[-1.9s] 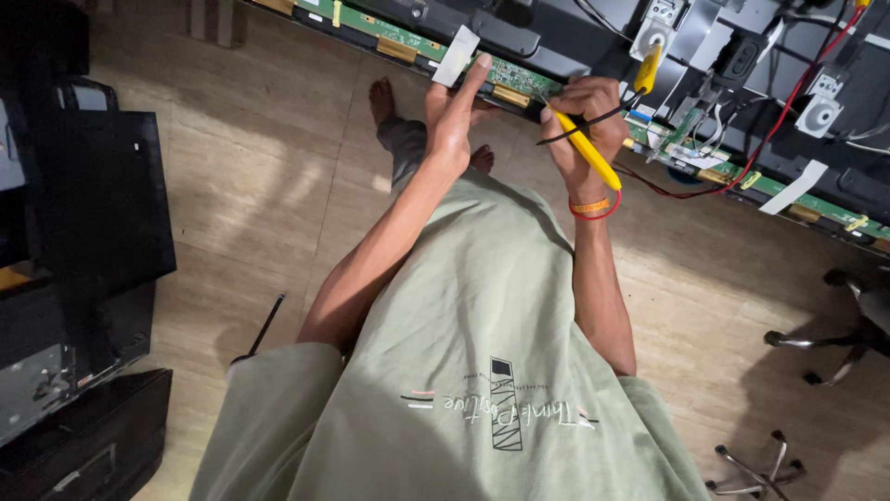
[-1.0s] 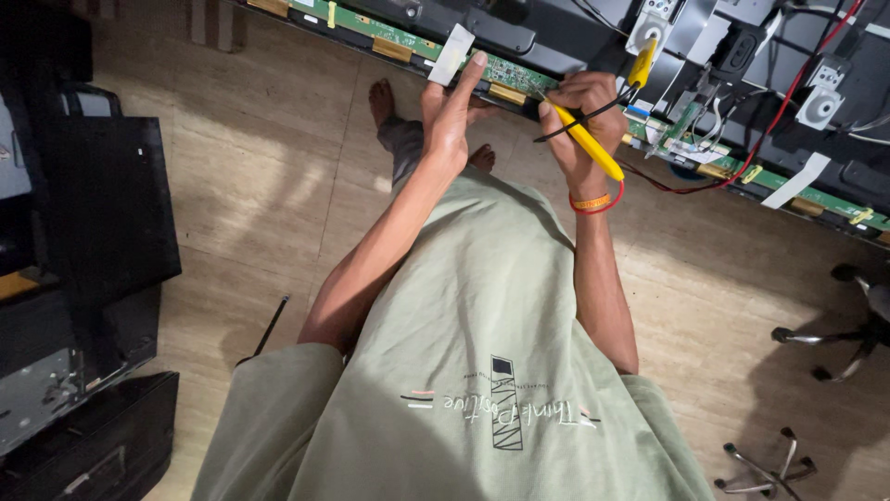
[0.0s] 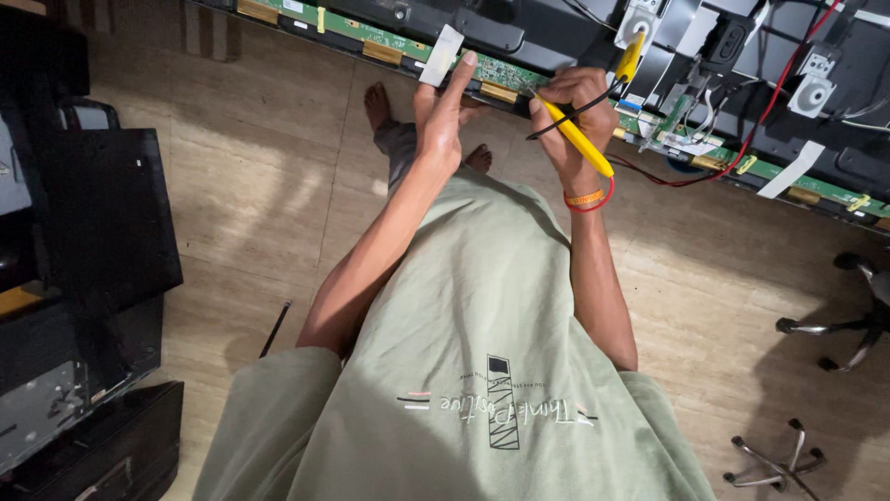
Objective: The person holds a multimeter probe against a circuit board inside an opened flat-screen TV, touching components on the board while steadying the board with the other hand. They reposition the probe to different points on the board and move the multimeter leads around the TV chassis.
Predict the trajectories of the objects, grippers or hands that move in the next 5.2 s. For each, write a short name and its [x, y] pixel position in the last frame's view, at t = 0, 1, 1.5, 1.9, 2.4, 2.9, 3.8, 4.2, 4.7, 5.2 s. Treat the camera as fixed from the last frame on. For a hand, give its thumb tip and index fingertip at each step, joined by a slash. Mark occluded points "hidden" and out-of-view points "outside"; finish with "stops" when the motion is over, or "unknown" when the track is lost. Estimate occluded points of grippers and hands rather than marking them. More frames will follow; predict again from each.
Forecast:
yellow multimeter probe with red lead: [578, 139] [714, 61] [687, 40] outside outside outside outside outside outside outside
left hand: [478, 51]/[471, 36] outside outside outside outside outside outside outside outside outside
right hand: [525, 96]/[542, 87] [666, 19]/[682, 14] outside outside outside outside outside outside outside outside

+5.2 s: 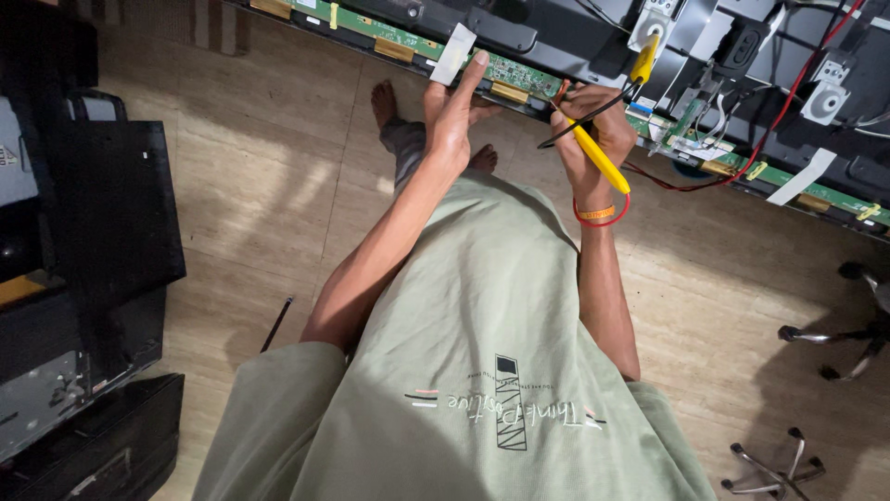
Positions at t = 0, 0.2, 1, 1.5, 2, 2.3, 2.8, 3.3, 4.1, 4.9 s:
yellow multimeter probe with red lead: [598, 156] [587, 152] [576, 164] [596, 177] [654, 225] [643, 245] [628, 297] [513, 196] [503, 167] [527, 138]
left hand: [482, 62]/[475, 49] [469, 62]/[463, 47] [464, 74]/[461, 61] [462, 100]/[464, 99] outside outside [392, 184]/[411, 189] [409, 97]/[387, 93] [400, 81]/[391, 82] [417, 48]/[408, 51]
right hand: [554, 113]/[570, 112] [542, 112]/[556, 108] [533, 125]/[546, 122] [559, 134]/[569, 134] [635, 172]/[645, 170] [626, 198]/[636, 199] [580, 257]/[590, 254] [476, 172]/[486, 161] [466, 147]/[474, 142] [485, 114]/[496, 107]

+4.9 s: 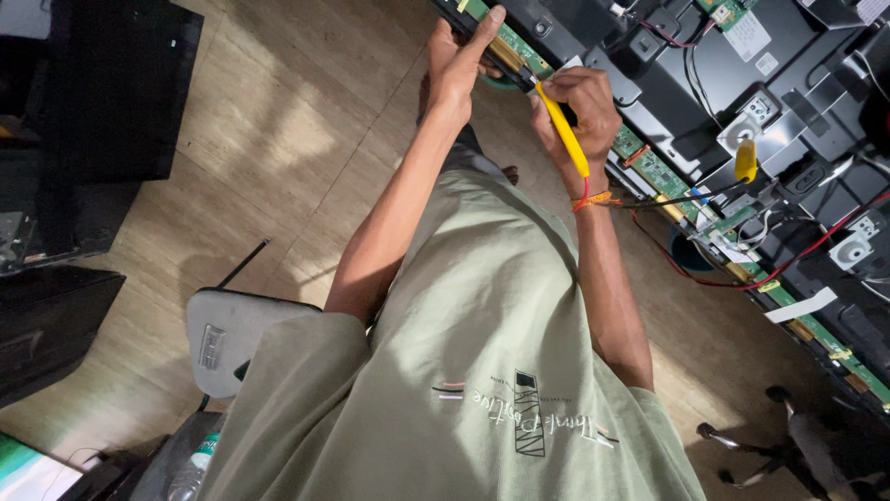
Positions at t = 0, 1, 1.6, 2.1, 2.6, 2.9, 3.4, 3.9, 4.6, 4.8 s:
yellow multimeter probe with red lead: [563, 131] [604, 150] [602, 149] [595, 161] [600, 171] [602, 170] [600, 170] [600, 167] stops
left hand: [496, 12]/[484, 15] [535, 29]/[519, 30] [537, 29]/[524, 29] [536, 36]/[519, 38] [533, 45]/[524, 38] [534, 47]/[529, 43] [532, 48]/[529, 47] [533, 41]/[530, 43] [537, 40]/[536, 38] [540, 36]/[535, 34]
right hand: [535, 96]/[548, 92] [574, 115]/[590, 111] [573, 115]/[587, 111] [570, 128]/[584, 125] [574, 137]/[591, 135] [576, 138]/[592, 136] [576, 137]/[592, 134] [575, 134]/[591, 129] stops

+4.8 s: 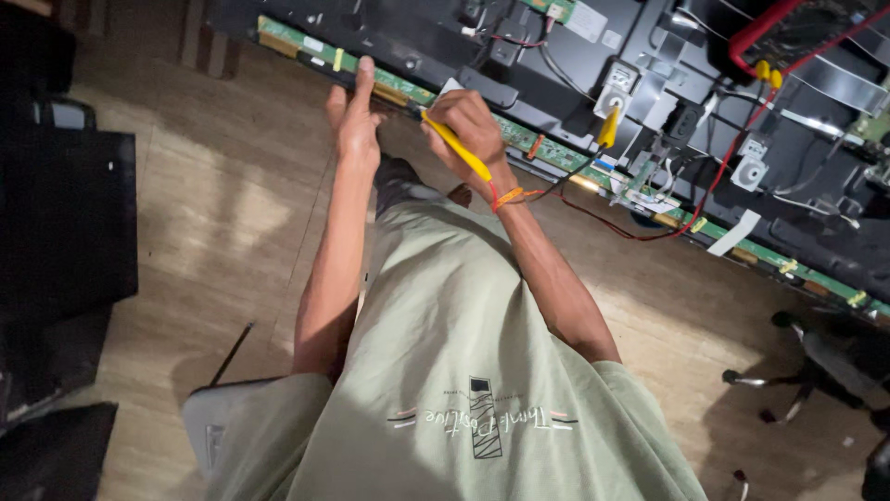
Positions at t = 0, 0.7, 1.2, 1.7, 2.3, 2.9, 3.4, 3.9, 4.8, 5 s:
yellow multimeter probe with red lead: [458, 147] [465, 145] [435, 136] [435, 132] [431, 134] [429, 125] [430, 124] [429, 127] [527, 173] [530, 173]
left hand: [364, 55]/[367, 55] [372, 59]/[382, 64] [357, 59]/[365, 65] [355, 58]/[363, 69] [353, 58]/[361, 64] [353, 49]/[361, 56] [354, 47]/[362, 53] [354, 50]/[363, 61] [443, 108]/[442, 106] [458, 104]/[457, 102]
right hand: [426, 127]/[434, 118] [433, 123]/[440, 116] [402, 117]/[410, 109] [402, 112]/[406, 102] [399, 113]/[405, 104] [395, 107]/[403, 98] [397, 105]/[400, 96] [396, 108]/[403, 99] [501, 140]/[512, 132] [501, 141]/[511, 134]

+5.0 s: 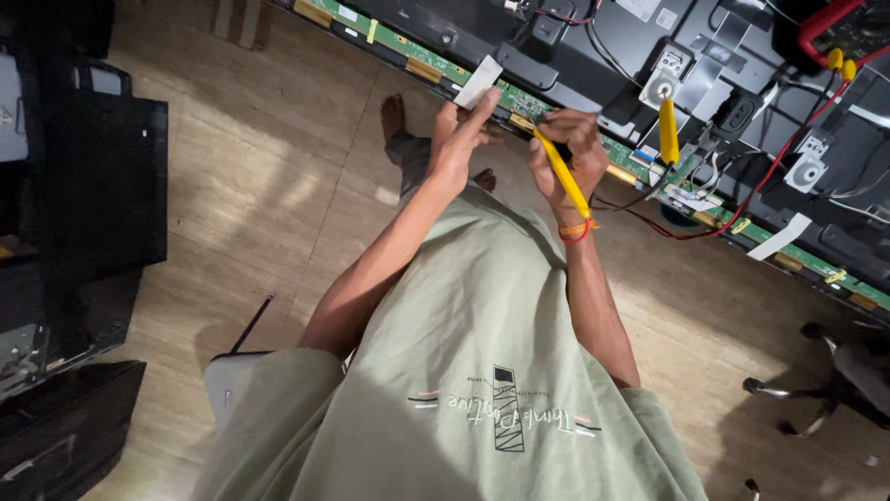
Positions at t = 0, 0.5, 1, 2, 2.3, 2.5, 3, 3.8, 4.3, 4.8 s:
yellow multimeter probe with red lead: [563, 174] [549, 186] [544, 192] [560, 191] [550, 190] [552, 189] [552, 189] [548, 184] stops
left hand: [492, 96]/[490, 94] [480, 108]/[484, 103] [478, 114]/[482, 108] [484, 114]/[487, 114] [485, 116]/[491, 114] [489, 112]/[493, 113] [485, 115]/[489, 107] [483, 112]/[488, 109] [488, 111]/[492, 109] [490, 110]/[493, 110]
right hand: [535, 138]/[546, 132] [526, 154]/[535, 145] [526, 154]/[538, 147] [530, 155]/[541, 152] [518, 153]/[532, 151] [520, 151]/[535, 149] [520, 151]/[532, 149] [517, 149]/[531, 144] stops

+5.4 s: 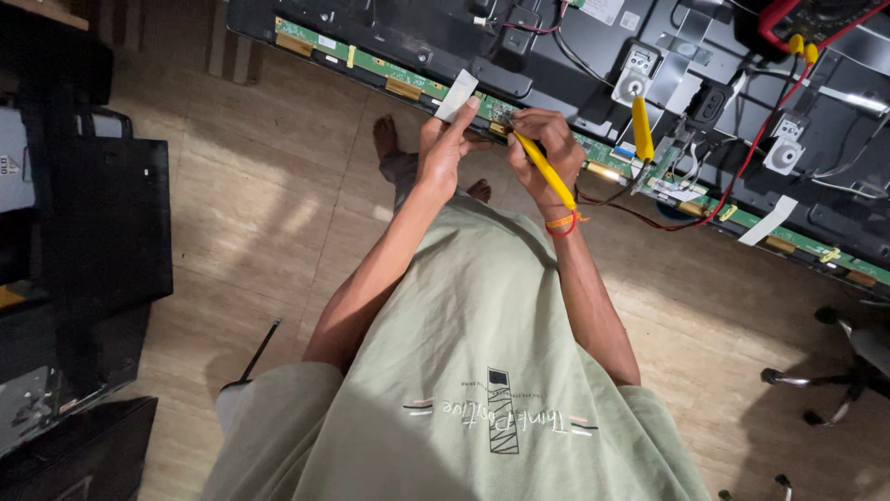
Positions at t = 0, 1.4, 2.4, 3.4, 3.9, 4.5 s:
yellow multimeter probe with red lead: [545, 170] [542, 165] [539, 174] [533, 174] stops
right hand: [508, 134]/[525, 133] [505, 131]/[521, 130] [503, 139]/[518, 138] [496, 141]/[511, 141] stops

